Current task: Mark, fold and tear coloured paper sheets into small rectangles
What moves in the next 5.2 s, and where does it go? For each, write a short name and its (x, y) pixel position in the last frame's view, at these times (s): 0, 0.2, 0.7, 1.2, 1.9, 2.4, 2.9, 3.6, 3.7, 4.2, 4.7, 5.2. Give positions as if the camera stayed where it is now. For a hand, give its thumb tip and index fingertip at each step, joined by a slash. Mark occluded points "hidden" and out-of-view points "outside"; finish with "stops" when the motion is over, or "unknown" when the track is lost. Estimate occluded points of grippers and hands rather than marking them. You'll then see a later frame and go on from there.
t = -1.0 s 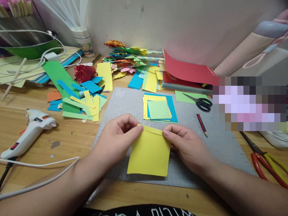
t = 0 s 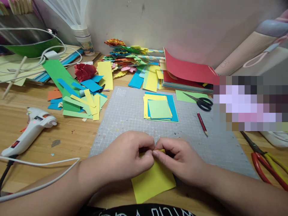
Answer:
yellow paper sheet: (153, 176) (154, 166) (160, 145) (149, 168) (146, 154) (156, 142) (159, 154) (151, 141) (143, 145) (143, 171) (141, 178) (142, 171)
left hand: (147, 154)/(145, 159) (143, 149)/(143, 154) (135, 121)/(134, 125) (151, 146)/(151, 150) (146, 135)/(141, 141) (146, 122)/(140, 129) (149, 132)/(150, 133) (147, 121)/(144, 124) (145, 121)/(144, 124) (154, 141)/(149, 149) (158, 150)/(151, 159) (155, 140)/(148, 148)
right hand: (154, 152)/(157, 161) (158, 145)/(160, 155) (172, 128)/(171, 136) (159, 146)/(160, 151) (168, 141)/(169, 145) (169, 127)/(161, 126) (162, 135)/(151, 134) (165, 131)/(162, 135) (158, 144)/(162, 151) (154, 144)/(157, 153) (154, 155)/(161, 160) (157, 143)/(160, 152)

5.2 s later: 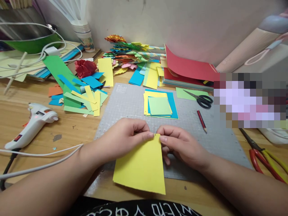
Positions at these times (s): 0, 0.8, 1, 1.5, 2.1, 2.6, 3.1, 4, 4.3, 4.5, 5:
yellow paper sheet: (141, 164) (153, 146) (150, 143) (152, 136) (152, 131) (152, 126) (152, 123) (145, 118) (148, 136) stops
narrow yellow paper strip: hidden hidden hidden hidden (176, 119) (173, 120) (177, 119) (192, 100) (180, 100) (153, 128) (109, 103)
left hand: (154, 135)/(147, 143) (149, 119)/(139, 126) (148, 118)/(138, 124) (144, 113)/(130, 127) (144, 110)/(137, 124) (144, 111)/(139, 121) (144, 111)/(140, 124) (140, 107)/(136, 119) (140, 108)/(135, 112) (153, 122)/(146, 128) (125, 101)/(119, 97)
right hand: (157, 138)/(159, 146) (168, 123)/(167, 133) (168, 124)/(168, 136) (173, 123)/(175, 136) (170, 124)/(170, 135) (172, 125)/(173, 138) (172, 127)/(172, 140) (180, 116)/(180, 126) (174, 116)/(175, 129) (157, 140)/(162, 150) (187, 108)/(184, 112)

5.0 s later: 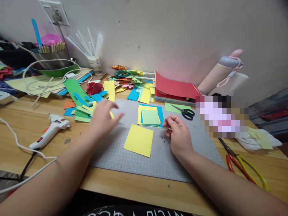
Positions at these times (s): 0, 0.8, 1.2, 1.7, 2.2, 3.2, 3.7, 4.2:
yellow paper sheet: (139, 140) (176, 99) (169, 94) (166, 98) (152, 105) (148, 105) hidden hidden
stack of green, yellow and blue paper squares: (151, 116) (151, 116) (152, 115) (152, 116) (151, 115) (151, 115) (150, 110) (152, 107)
left hand: (123, 113)/(119, 110) (144, 112)/(141, 110) (146, 123)/(144, 110) (144, 118)/(147, 115) (143, 120)/(145, 109) (145, 110)/(145, 108) (143, 110)/(145, 108) (145, 112)/(143, 104)
right hand: (167, 118)/(166, 122) (179, 107)/(182, 104) (172, 99)/(175, 97) (170, 101)/(172, 101) (157, 113)/(154, 112) (161, 113)/(160, 110) (162, 106)/(167, 99) (159, 114)/(155, 106)

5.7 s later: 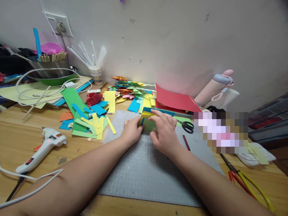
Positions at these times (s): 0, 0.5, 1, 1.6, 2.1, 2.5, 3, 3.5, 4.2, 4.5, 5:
stack of green, yellow and blue paper squares: (149, 121) (150, 121) (155, 122) (155, 122) (154, 122) (154, 121) (152, 121) (150, 125) (148, 129) stops
left hand: (144, 126)/(147, 121) (144, 126)/(147, 121) (143, 126)/(146, 122) (143, 126)/(146, 121) (142, 126)/(146, 122) (143, 125)/(146, 121) (143, 127)/(144, 119) (143, 132)/(141, 113) (141, 134)/(141, 126) (141, 135)/(141, 125) (141, 135)/(141, 129)
right hand: (156, 131)/(149, 121) (152, 131)/(145, 124) (166, 127)/(165, 117) (160, 129)/(160, 121) (158, 127)/(160, 118) (159, 128)/(158, 118) (159, 128)/(160, 119) (155, 130)/(157, 119) (156, 132)/(155, 126) stops

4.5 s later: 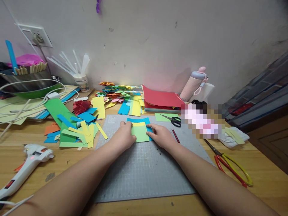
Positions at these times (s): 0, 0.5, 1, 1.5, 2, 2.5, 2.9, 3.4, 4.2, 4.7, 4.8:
left hand: (133, 136)/(132, 127) (133, 137)/(133, 130) (134, 137)/(134, 130) (134, 137)/(133, 130) (134, 136)/(133, 129) (133, 135)/(138, 132) (143, 141)/(140, 137) (145, 138)/(141, 136) (141, 132)/(140, 136) (140, 134)/(141, 134) (139, 134)/(142, 134)
right hand: (147, 132)/(146, 126) (148, 133)/(146, 127) (156, 130)/(152, 120) (147, 131)/(149, 123) (151, 131)/(151, 130) (150, 134)/(145, 130) stops

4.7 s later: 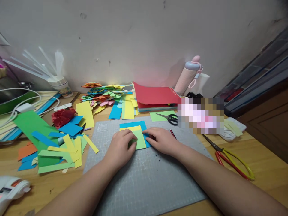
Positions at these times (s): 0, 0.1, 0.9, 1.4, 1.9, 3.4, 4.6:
bunch of blue, green and yellow paper rectangles: (123, 109) (123, 109) (123, 109) (123, 109) (123, 109) (126, 109) (131, 107)
left hand: (135, 142)/(137, 142) (135, 143)/(138, 142) (137, 141)/(138, 140) (127, 137)/(135, 139) (127, 135)/(133, 128) (120, 110)/(125, 112) (132, 108)/(132, 101)
right hand: (147, 139)/(142, 134) (147, 139)/(143, 134) (149, 141)/(142, 135) (149, 139)/(142, 135) (141, 154)/(137, 152) (142, 152)/(137, 150) (142, 151)/(138, 151)

